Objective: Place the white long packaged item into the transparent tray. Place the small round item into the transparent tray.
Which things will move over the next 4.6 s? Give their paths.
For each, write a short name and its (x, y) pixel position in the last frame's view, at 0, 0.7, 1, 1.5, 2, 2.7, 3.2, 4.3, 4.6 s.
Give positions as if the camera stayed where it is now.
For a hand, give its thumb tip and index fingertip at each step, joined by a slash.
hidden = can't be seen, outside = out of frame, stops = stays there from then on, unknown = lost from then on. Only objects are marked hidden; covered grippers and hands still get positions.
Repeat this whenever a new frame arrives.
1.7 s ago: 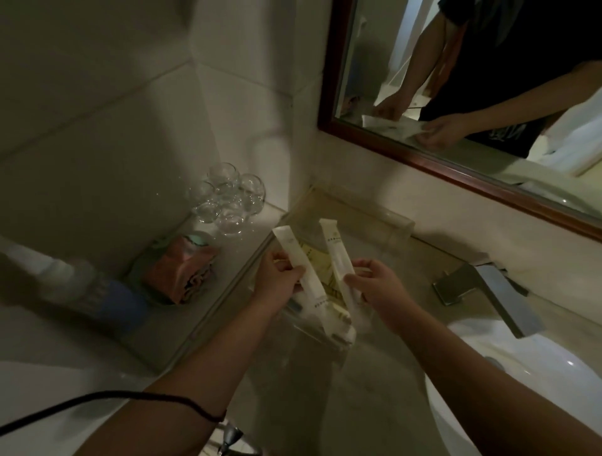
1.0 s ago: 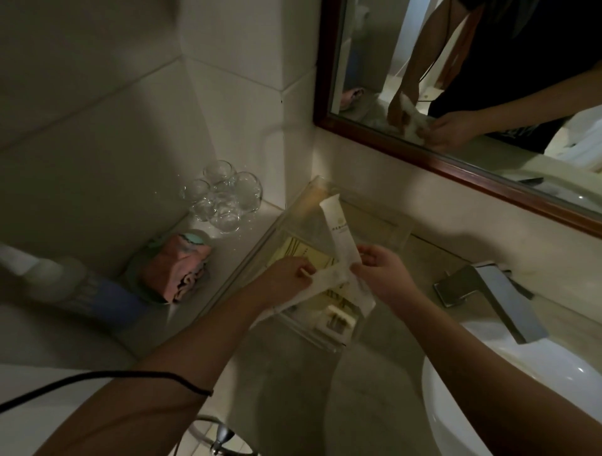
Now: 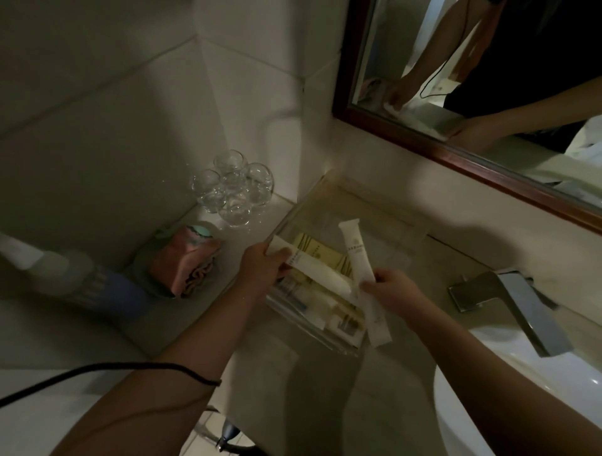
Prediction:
long white packet: (317, 271) (311, 277) (309, 277) (310, 276) (319, 271) (327, 273) (329, 275) (340, 273) (326, 263)
long white packet: (364, 280) (327, 260) (330, 262) (328, 259) (338, 260) stops
left hand: (288, 251)/(287, 250) (277, 247)/(274, 250) (278, 248)/(276, 251) (276, 248)/(274, 251) (293, 247)/(292, 251) (288, 241)/(283, 247) (299, 252)/(299, 253) (307, 263)/(313, 253) (364, 306)/(372, 293)
right hand: (361, 282)/(361, 278) (349, 261)/(339, 255) (346, 278)/(349, 270) (353, 267)/(354, 272) (350, 271)/(355, 272) (364, 292)/(370, 285) (355, 297)/(360, 279) (383, 311)/(390, 293) (430, 365)/(450, 341)

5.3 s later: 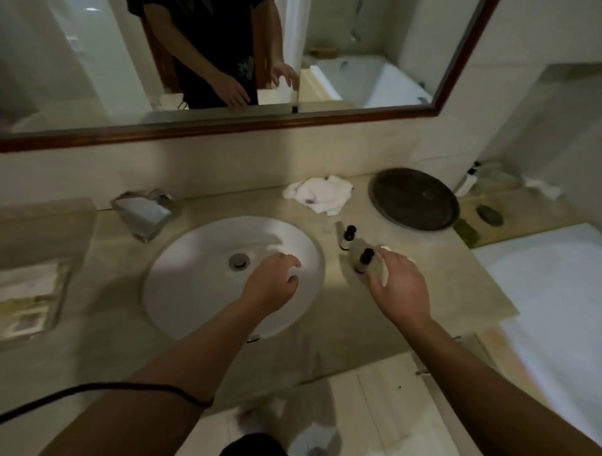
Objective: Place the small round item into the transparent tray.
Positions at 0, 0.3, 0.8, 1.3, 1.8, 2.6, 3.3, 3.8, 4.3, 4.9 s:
small round soap: hidden (387, 250) (393, 249) (404, 247) (387, 217) (37, 410) outside (14, 317) (14, 319) (3, 310)
small round soap: hidden (411, 259) (409, 261) (414, 256) (410, 217) (88, 361) (27, 293) (29, 301) (32, 305) (32, 292)
left hand: (294, 274)/(299, 261) (349, 259)/(350, 242) (388, 246)/(390, 239) (398, 250)/(396, 246) (388, 217)/(383, 220) (57, 403)/(50, 395) (10, 322)/outside (34, 309)/(12, 317) (28, 313)/(14, 322) (8, 315)/(3, 315)
right hand: (369, 274)/(378, 253) (408, 264)/(418, 247) (401, 266)/(410, 252) (415, 258)/(413, 251) (406, 224)/(408, 207) (90, 384)/(74, 356) (39, 304)/(6, 297) (36, 306)/(18, 304) (35, 310)/(22, 308) (36, 291)/(24, 292)

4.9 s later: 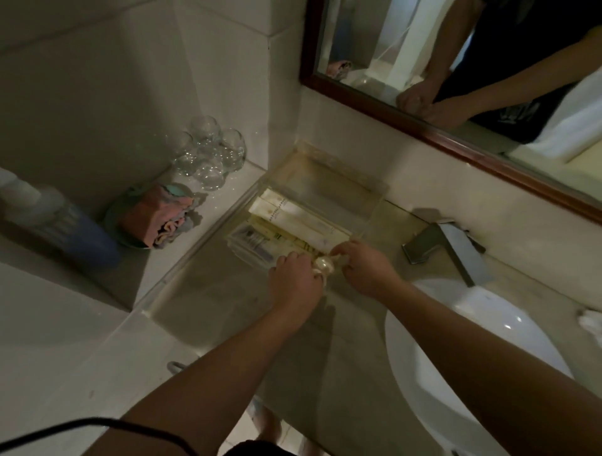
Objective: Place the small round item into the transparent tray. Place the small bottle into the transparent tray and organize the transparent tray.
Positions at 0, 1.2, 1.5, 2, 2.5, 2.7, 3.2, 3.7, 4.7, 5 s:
small round soap: (323, 266) (326, 263) (322, 268) (315, 276) stops
small round soap: (338, 260) (347, 260) hidden hidden hidden hidden hidden hidden (322, 142) (322, 142)
small black-capped bottle: outside outside outside outside outside outside outside (543, 421) (273, 209) (263, 199)
small black-capped bottle: outside outside outside outside outside outside outside outside (319, 223) (286, 205)
left hand: (319, 270)/(312, 263) (328, 264)/(318, 257) (330, 254)/(322, 243) outside/(601, 402) outside outside outside (493, 368)/(481, 361) (271, 219)/(277, 210) (270, 227)/(278, 221)
right hand: (343, 264)/(331, 253) (335, 268)/(337, 255) (347, 274)/(346, 258) outside outside outside outside (541, 379)/(536, 373) (315, 242)/(315, 230) (303, 241)/(302, 231)

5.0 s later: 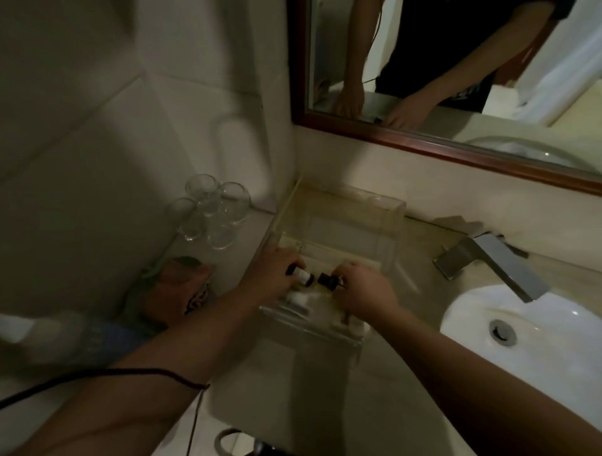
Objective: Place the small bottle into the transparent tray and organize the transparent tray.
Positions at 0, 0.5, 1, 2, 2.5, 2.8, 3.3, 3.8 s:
small black-capped bottle: (300, 275) (293, 277) (314, 216) stops
small black-capped bottle: (332, 282) (315, 284) (347, 215) stops
transparent tray: (319, 291) (319, 291) (319, 291) (323, 275) (331, 252) (334, 242) (337, 231) (339, 224)
left hand: (299, 278)/(305, 270) (299, 279)/(303, 271) (269, 270)/(263, 257) (266, 269)/(262, 263) (283, 265)/(289, 251) (297, 257)/(284, 231) (299, 245)/(281, 226) (301, 238)/(284, 230)
right hand: (338, 288)/(332, 276) (332, 284)/(331, 279) (356, 284)/(365, 274) (375, 305)/(369, 302) (364, 286)/(385, 276) (359, 285)/(398, 254) (366, 272)/(388, 261) (367, 264)/(387, 267)

